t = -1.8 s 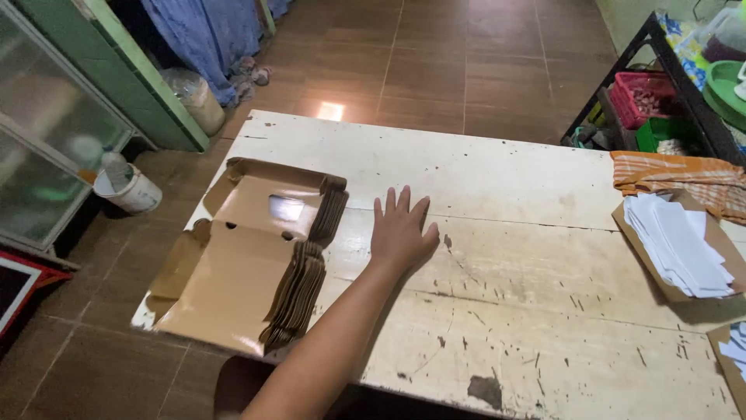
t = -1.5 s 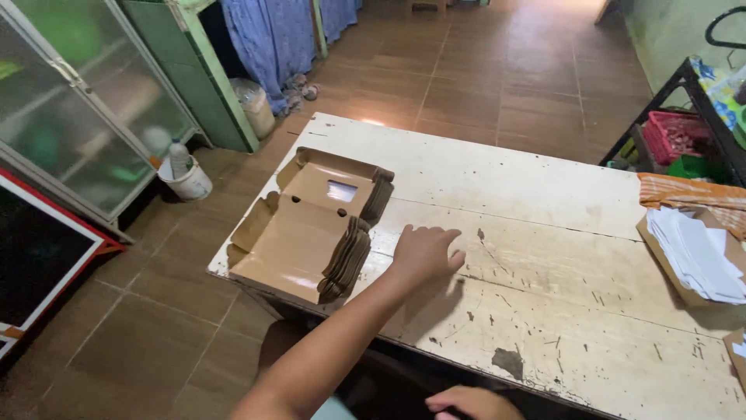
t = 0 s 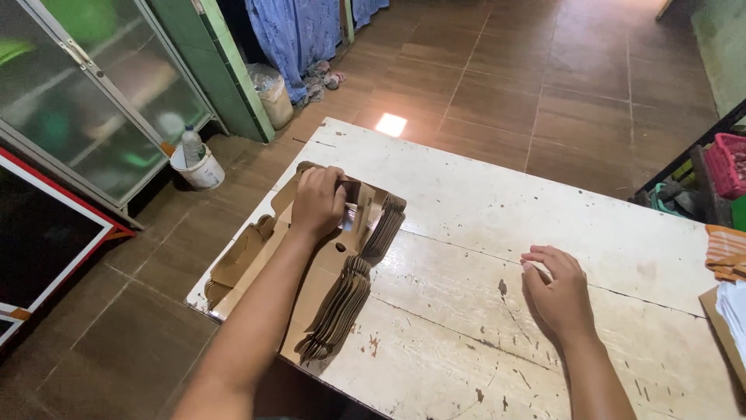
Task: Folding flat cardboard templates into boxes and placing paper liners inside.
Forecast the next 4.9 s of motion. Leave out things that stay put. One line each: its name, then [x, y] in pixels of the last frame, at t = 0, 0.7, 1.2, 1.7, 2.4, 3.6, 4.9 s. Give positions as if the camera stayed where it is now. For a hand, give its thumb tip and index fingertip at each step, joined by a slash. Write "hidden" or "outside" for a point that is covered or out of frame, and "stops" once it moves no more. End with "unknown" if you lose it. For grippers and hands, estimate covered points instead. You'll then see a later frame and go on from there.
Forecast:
brown cardboard box template with window: [298, 252] [260, 218] [333, 213] [505, 296] [495, 289] [495, 272] [492, 269]
left hand: [343, 187]/[341, 181] [278, 102]/[277, 90] outside/[274, 35] [460, 224]/[454, 211] [533, 369]/[546, 284] [545, 360]/[550, 286] [553, 330]/[550, 280]
right hand: [528, 266]/[521, 259] [536, 266]/[528, 257] [601, 269]/[592, 260] [667, 279]/[655, 274] [652, 273]/[638, 273] [591, 265]/[605, 268] [589, 283]/[581, 277]

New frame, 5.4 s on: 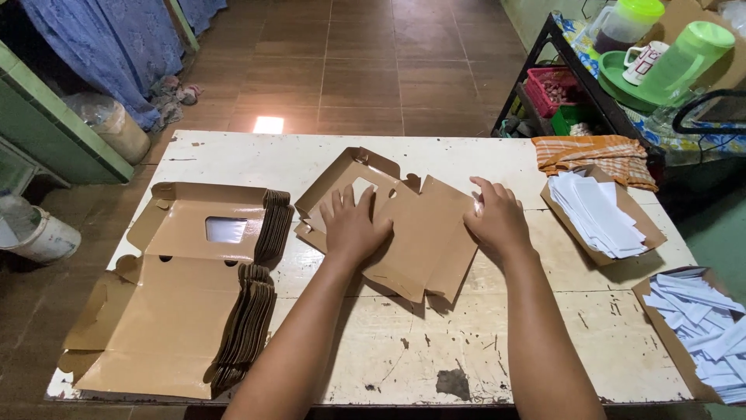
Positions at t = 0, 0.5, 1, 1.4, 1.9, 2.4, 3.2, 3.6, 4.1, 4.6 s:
brown cardboard box template with window: [396, 226] [401, 226] [403, 226] [399, 226] [397, 226] [404, 241] [409, 246] stops
left hand: [390, 222]/[371, 190] [398, 219]/[379, 194] [400, 220]/[382, 193] [401, 218]/[381, 194] [395, 205]/[381, 193] [385, 206]/[371, 195] [394, 211]/[379, 195] stops
right hand: [475, 214]/[473, 181] [470, 214]/[463, 195] [458, 195]/[459, 201] [436, 210]/[438, 222] [429, 212]/[438, 224] [423, 227]/[435, 226] [454, 211]/[446, 197] [436, 212]/[429, 211] [427, 221]/[423, 219] [421, 226]/[422, 221]

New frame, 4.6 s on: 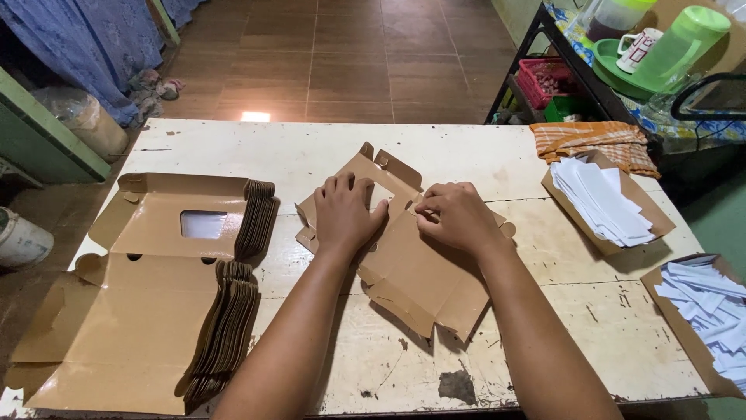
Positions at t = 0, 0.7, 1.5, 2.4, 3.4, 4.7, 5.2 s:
brown cardboard box template with window: [404, 239] [411, 244] [418, 284] [417, 283] [424, 288] stops
left hand: [384, 201]/[370, 185] [389, 205]/[378, 188] [409, 221]/[411, 204] [406, 224]/[410, 204] [364, 198]/[369, 177] [366, 197]/[380, 178] [367, 193]/[375, 174]
right hand: [417, 215]/[418, 211] [451, 198]/[442, 186] [426, 227]/[438, 208] [428, 227]/[432, 202] [459, 186]/[459, 186] [440, 204]/[444, 199] [472, 191]/[471, 179]

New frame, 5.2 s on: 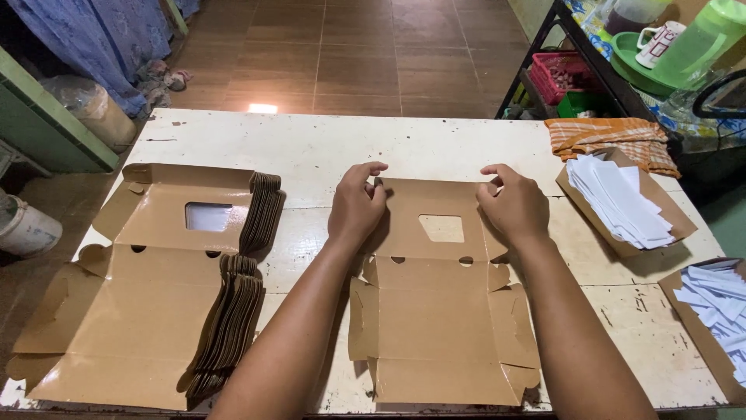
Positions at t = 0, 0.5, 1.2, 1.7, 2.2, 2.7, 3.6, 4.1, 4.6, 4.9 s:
brown cardboard box template with window: [436, 287] [436, 286] [435, 287] [432, 287] [432, 287] [428, 280] [415, 279] [420, 278] [424, 262] [424, 253]
left hand: [376, 188]/[384, 169] [393, 189]/[384, 162] [402, 202]/[401, 190] [383, 187]/[386, 173] [371, 189]/[369, 161] [417, 234]/[419, 198] [400, 253]/[406, 222] [366, 232]/[359, 205] [391, 230]/[381, 225] [400, 233]/[398, 223]
right hand: [485, 188]/[484, 176] [437, 219]/[440, 201] [431, 229]/[438, 203] [434, 233]/[438, 209] [421, 291]/[419, 222] [422, 270]/[425, 213] [409, 267]/[418, 211] [412, 302]/[402, 230] [410, 276]/[419, 213] [412, 264]/[425, 208]

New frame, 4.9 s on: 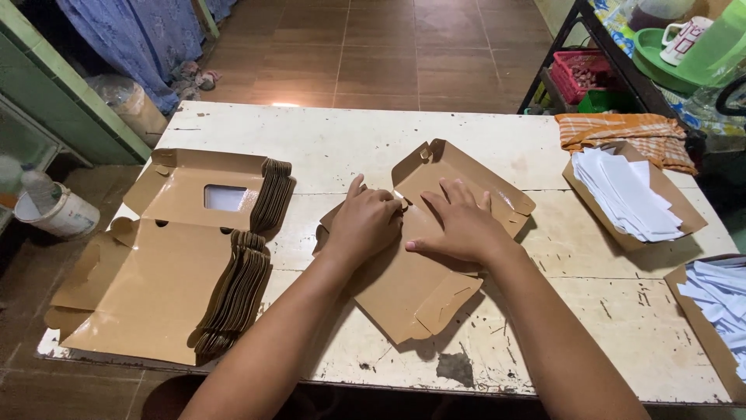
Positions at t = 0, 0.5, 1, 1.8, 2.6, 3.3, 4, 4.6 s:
brown cardboard box template with window: [420, 239] [423, 237] [431, 242] [450, 234] [449, 233] [447, 228] [455, 217] [452, 217]
left hand: [398, 220]/[397, 211] [399, 207]/[400, 200] [385, 194]/[392, 180] [410, 220]/[426, 196] [400, 223]/[418, 204] [372, 192]/[368, 160] [380, 197]/[375, 203] [371, 194]/[373, 187]
right hand: [405, 246]/[422, 196] [405, 243]/[425, 193] [407, 257]/[405, 198] [411, 223]/[429, 187] [417, 221]/[433, 187] [403, 267]/[403, 198] [405, 247]/[413, 196] [402, 282]/[398, 225]

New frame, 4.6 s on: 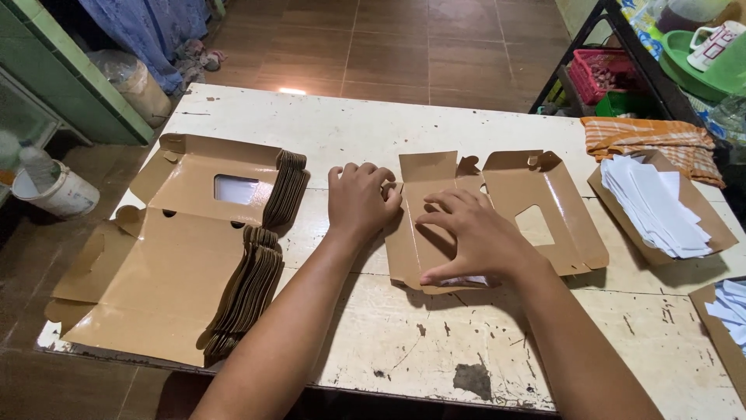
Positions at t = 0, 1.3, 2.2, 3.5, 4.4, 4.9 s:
brown cardboard box template with window: [476, 222] [463, 217] [463, 219] [494, 207] [504, 208] [495, 204]
left hand: [390, 192]/[392, 185] [381, 167]/[369, 137] [418, 213]/[425, 213] [445, 244]/[464, 205] [443, 242]/[463, 206] [439, 216]/[453, 190]
right hand: [422, 288]/[417, 227] [426, 279]/[420, 220] [458, 220]/[449, 204] [461, 236]/[457, 183] [471, 254]/[471, 221] [449, 232]/[454, 199]

